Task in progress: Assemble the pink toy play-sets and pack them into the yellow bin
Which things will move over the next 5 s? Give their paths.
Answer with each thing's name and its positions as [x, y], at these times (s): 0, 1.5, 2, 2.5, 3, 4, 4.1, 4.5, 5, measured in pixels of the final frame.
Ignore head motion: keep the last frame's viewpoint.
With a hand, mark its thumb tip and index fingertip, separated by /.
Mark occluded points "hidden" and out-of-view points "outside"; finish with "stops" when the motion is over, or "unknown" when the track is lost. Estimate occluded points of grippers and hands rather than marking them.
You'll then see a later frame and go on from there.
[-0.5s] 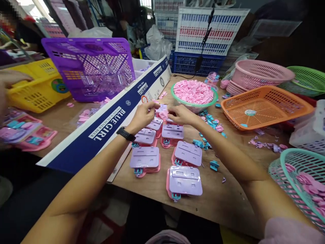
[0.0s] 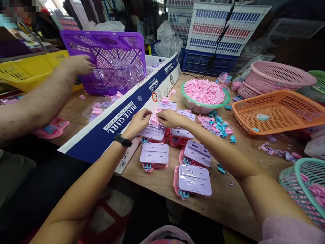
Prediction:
small pink plastic toy part: [154, 121] [152, 124] hidden hidden hidden hidden hidden [159, 125] hidden
small pink plastic toy part: hidden hidden hidden [201, 112] [162, 136] [157, 148] [151, 145] [152, 147] [149, 147]
left hand: [150, 117]/[153, 115] [154, 124]/[148, 122] unknown
right hand: [159, 119]/[159, 121] [161, 119]/[159, 120] [191, 114]/[188, 111] [200, 115]/[198, 115] [166, 141]/[166, 139] [154, 149]/[154, 152] [154, 151]/[154, 152] [209, 118]/[205, 120] [213, 120]/[211, 116]

